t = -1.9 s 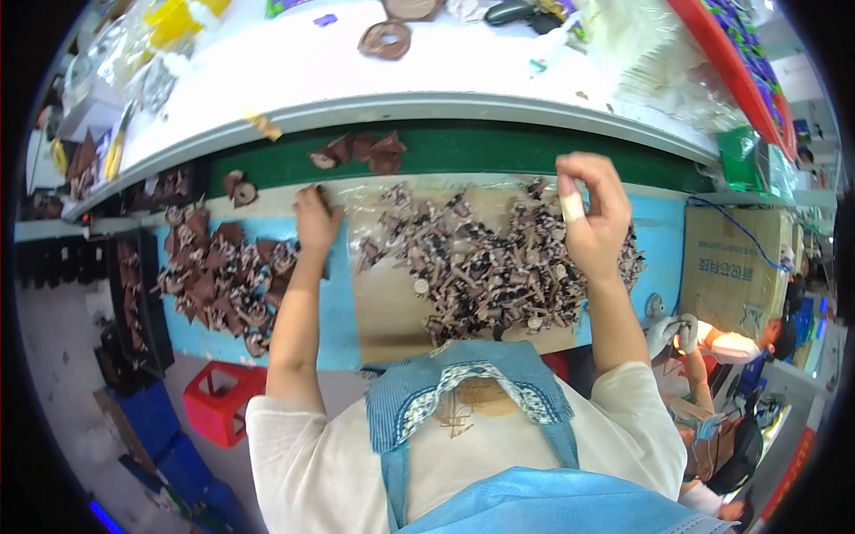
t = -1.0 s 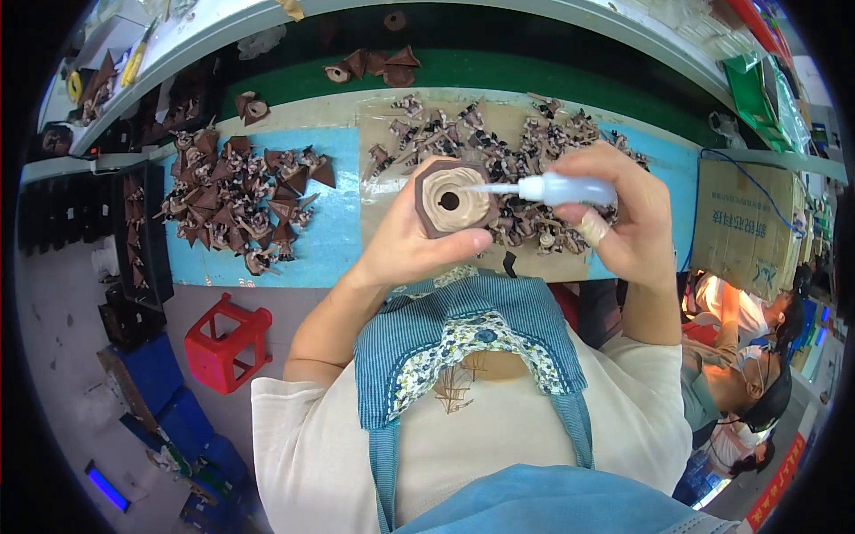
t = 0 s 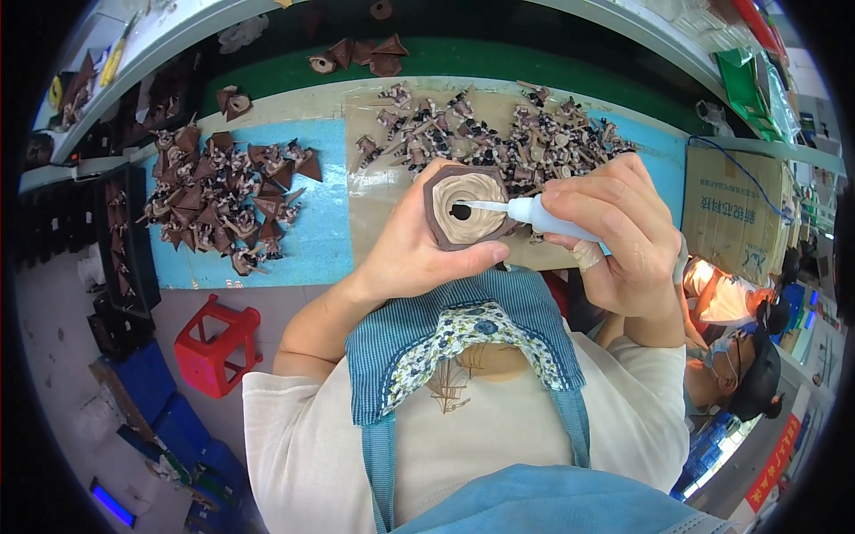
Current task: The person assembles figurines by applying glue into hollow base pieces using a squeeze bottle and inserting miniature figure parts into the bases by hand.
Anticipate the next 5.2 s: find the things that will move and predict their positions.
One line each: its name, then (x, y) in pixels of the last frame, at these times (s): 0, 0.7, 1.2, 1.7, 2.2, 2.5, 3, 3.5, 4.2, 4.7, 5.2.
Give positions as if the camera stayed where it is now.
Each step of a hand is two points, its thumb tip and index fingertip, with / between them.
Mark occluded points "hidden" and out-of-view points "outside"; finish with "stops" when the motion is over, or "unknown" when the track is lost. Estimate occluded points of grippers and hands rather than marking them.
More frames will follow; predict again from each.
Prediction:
glue squeeze bottle: (554, 216) outside (537, 109) (518, 146) (582, 7) hidden hidden hidden hidden hidden hidden
brown hollow cone base: (465, 207) (389, 142) (420, 141) (430, 165) (415, 120) (390, 116) (368, 124) (372, 127) (434, 169) (446, 200) (491, 201)
miniature figure: hidden hidden hidden hidden hidden hidden hidden hidden (511, 159) (516, 178) (546, 196)
left hand: (507, 257)/(485, 185) (425, 170)/(379, 111) (474, 185)/(433, 111) (479, 210)/(439, 130) (435, 171)/(399, 81) (423, 130)/(364, 83) (426, 136)/(336, 101) (410, 158)/(375, 106) (501, 202)/(452, 139) (500, 213)/(463, 164) (521, 246)/(503, 162)
right hand: (567, 235)/(561, 200) outside (557, 136)/(537, 88) (547, 171)/(532, 133) (579, 17)/outside outside (515, 50)/(528, 32) (457, 123)/(452, 101) (521, 157)/(499, 149) (528, 171)/(510, 167) (524, 224)/(545, 180)

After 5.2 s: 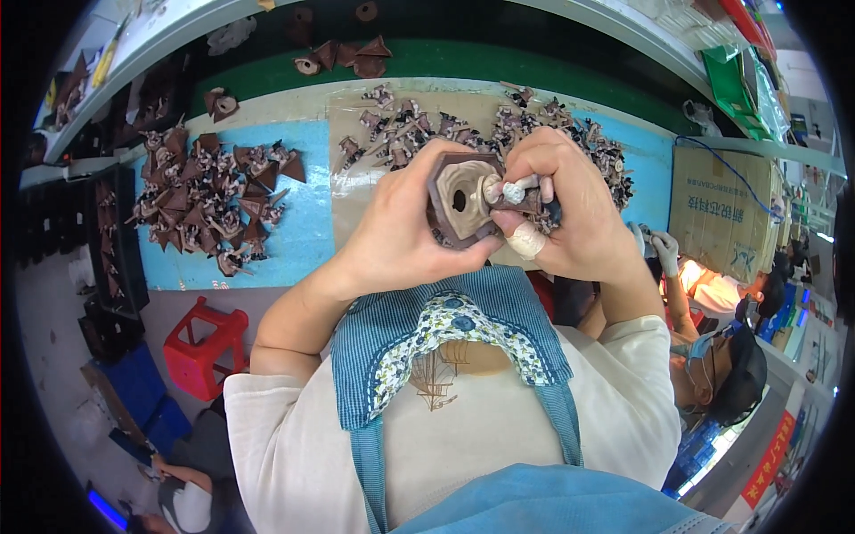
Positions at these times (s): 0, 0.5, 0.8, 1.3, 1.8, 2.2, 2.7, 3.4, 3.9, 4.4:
glue squeeze bottle: hidden hidden hidden hidden outside outside (555, 26) (552, 190) (552, 157) hidden
brown hollow cone base: (464, 199) (471, 217) (470, 208) (404, 172) hidden hidden hidden hidden hidden hidden
brown hollow cone base: (223, 107) (223, 107) (223, 107) (223, 107) (223, 107) (248, 100) (412, 115) (463, 182) (446, 163) (382, 60)
miniature figure: (518, 192) (496, 227) (495, 204) (421, 161) hidden hidden hidden hidden hidden hidden
left hand: (495, 243)/(476, 159) (496, 251)/(483, 170) (499, 254)/(492, 171) (423, 200)/(410, 159) (233, 130)/(210, 108) (258, 122)/(239, 100) (445, 163)/(414, 96) (498, 234)/(473, 144) (484, 210)/(455, 134) (383, 129)/(357, 53)
right hand: (497, 221)/(515, 176) (496, 235)/(496, 213) (503, 225)/(496, 196) (480, 155)/(435, 129) (503, 103)/(490, 83) (579, 10)/outside (541, 55)/(550, 9) (562, 206)/(558, 168) (555, 176)/(553, 140) outside

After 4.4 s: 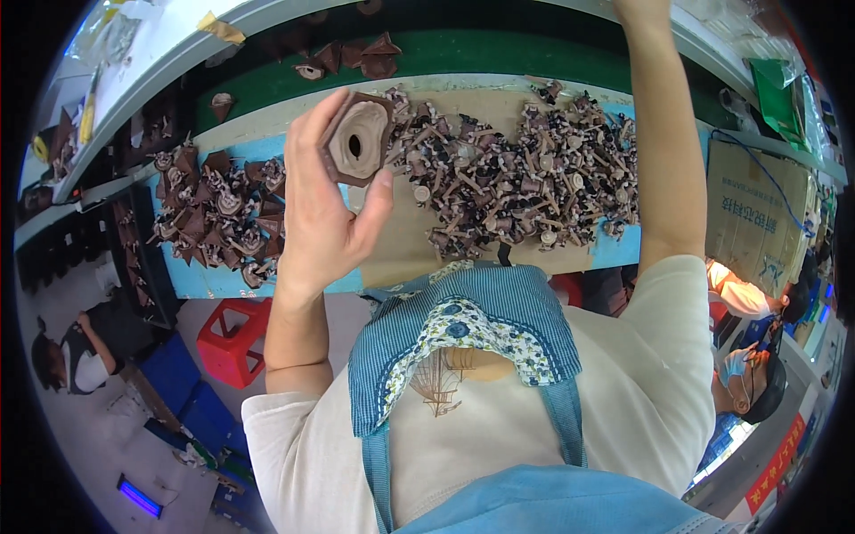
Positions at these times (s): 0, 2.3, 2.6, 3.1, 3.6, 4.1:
brown hollow cone base: (358, 139) (443, 239) (456, 223) (494, 265) (498, 268) (408, 218)
miniature figure: hidden (524, 194) (556, 199) (530, 271) (524, 267) (431, 184)
left hand: (386, 175)/(342, 94) (500, 221)/(472, 176) (510, 243)/(468, 179) (529, 292)/(515, 208) (528, 308)/(526, 224) (447, 246)/(437, 184)
right hand: outside (512, 213)/(513, 178) (537, 225)/(546, 180) (533, 281)/(536, 262) (526, 287)/(525, 273) (498, 190)/(434, 163)

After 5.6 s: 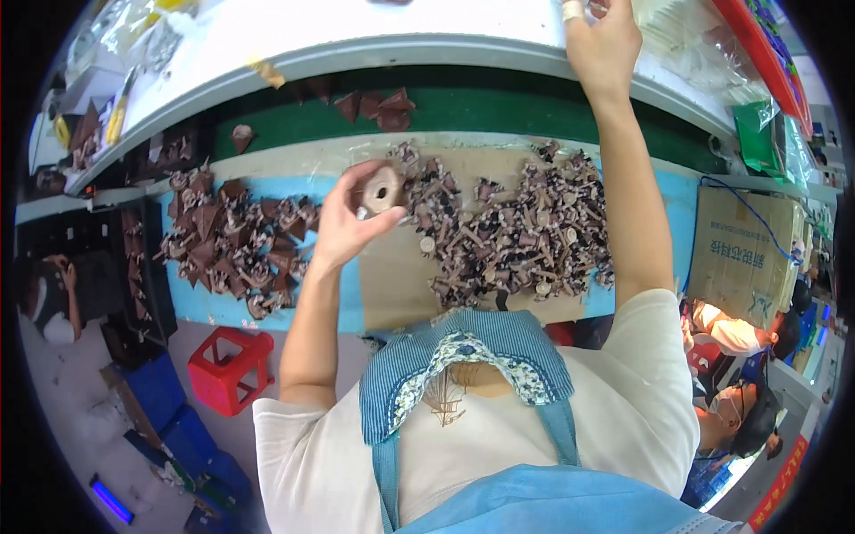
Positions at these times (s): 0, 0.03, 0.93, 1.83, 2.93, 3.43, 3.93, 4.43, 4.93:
glue squeeze bottle: hidden hidden (556, 347) (587, 238) hidden hidden hidden hidden hidden
brown hollow cone base: (379, 191) (386, 196) (475, 315) (458, 278) (410, 220) (405, 239) (439, 291) (444, 278) (438, 274)
miniature figure: hidden hidden hidden hidden (482, 193) (522, 175) (516, 262) (515, 264) (544, 260)
left hand: (395, 213)/(374, 163) (406, 224)/(388, 167) (505, 345)/(485, 252) (487, 309)/(459, 236) (457, 216)/(387, 205) (471, 243)/(378, 205) (499, 302)/(441, 233) (495, 290)/(452, 229) (487, 314)/(454, 227)
right hand: outside (571, 0)/outside (558, 340)/(562, 320) (584, 241)/(603, 192) (484, 199)/(483, 177) (510, 184)/(515, 164) (508, 281)/(503, 247) (508, 281)/(503, 247) (529, 282)/(539, 246)

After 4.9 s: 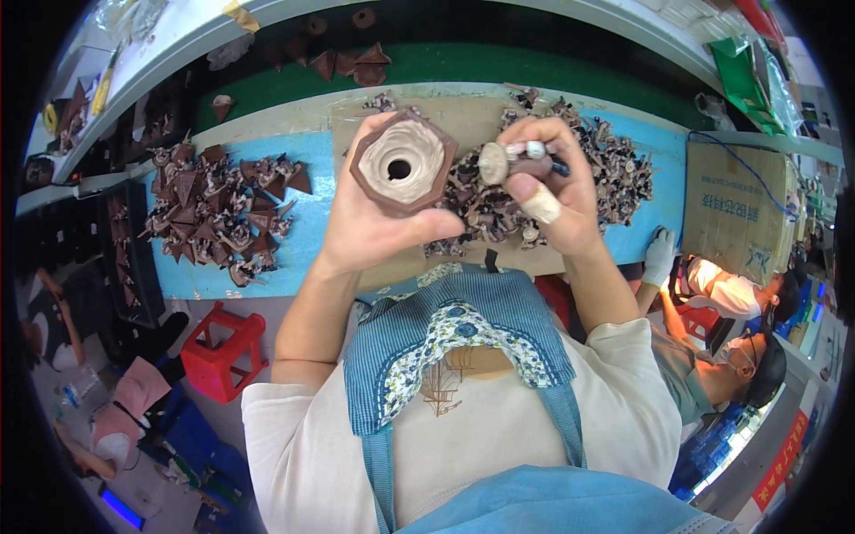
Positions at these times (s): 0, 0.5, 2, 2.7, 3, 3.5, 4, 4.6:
brown hollow cone base: (402, 164) (479, 210) (467, 225) (453, 216) (440, 211) (428, 212) hidden hidden
brown hollow cone base: (373, 56) (373, 56) (373, 56) (373, 56) (373, 56) (373, 56) (373, 56) (377, 91)
miniature figure: (521, 162) (514, 220) (486, 234) (466, 191) (447, 188) (435, 197) hidden hidden
left hand: (463, 221)/(423, 132) (507, 256)/(490, 164) (495, 245)/(470, 179) (482, 260)/(481, 179) (454, 256)/(473, 185) (444, 251)/(452, 204) (273, 184)/(238, 152) (394, 71)/(376, 57)
right hand: (507, 185)/(515, 148) (516, 226)/(509, 202) (473, 243)/(481, 218) (460, 223)/(454, 181) (442, 223)/(434, 186) (427, 210)/(428, 190) (445, 165)/(455, 134) (530, 97)/(529, 85)

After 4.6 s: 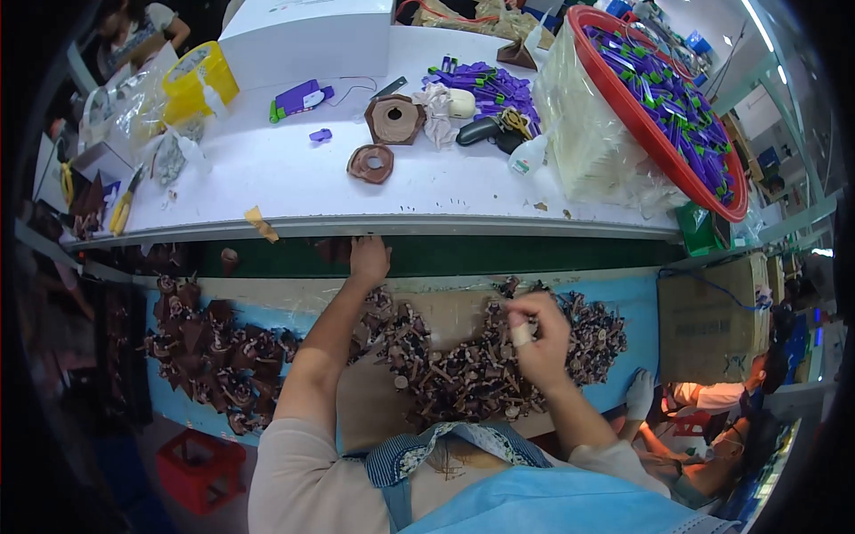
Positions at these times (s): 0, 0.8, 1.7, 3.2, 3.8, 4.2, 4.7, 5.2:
glue squeeze bottle: (529, 154) (529, 144) (542, 261) (522, 427) (524, 196) hidden hidden hidden
brown hollow cone base: (376, 287) (385, 348) (415, 348) (442, 415) (401, 360) (388, 369) (405, 401) (410, 378)
left hand: (391, 254)/(375, 237) (386, 355)/(392, 336) (441, 377)/(415, 323) (471, 448)/(448, 382) (409, 388)/(395, 330) (402, 372)/(377, 355) (447, 387)/(380, 402) (453, 390)/(382, 357)
right hand: (514, 316)/(513, 306) (514, 161)/(545, 133) (538, 259)/(540, 227) (514, 424)/(527, 402) (519, 182)/(530, 153) (520, 255)/(544, 231) (469, 355)/(449, 340) (462, 344)/(464, 326)

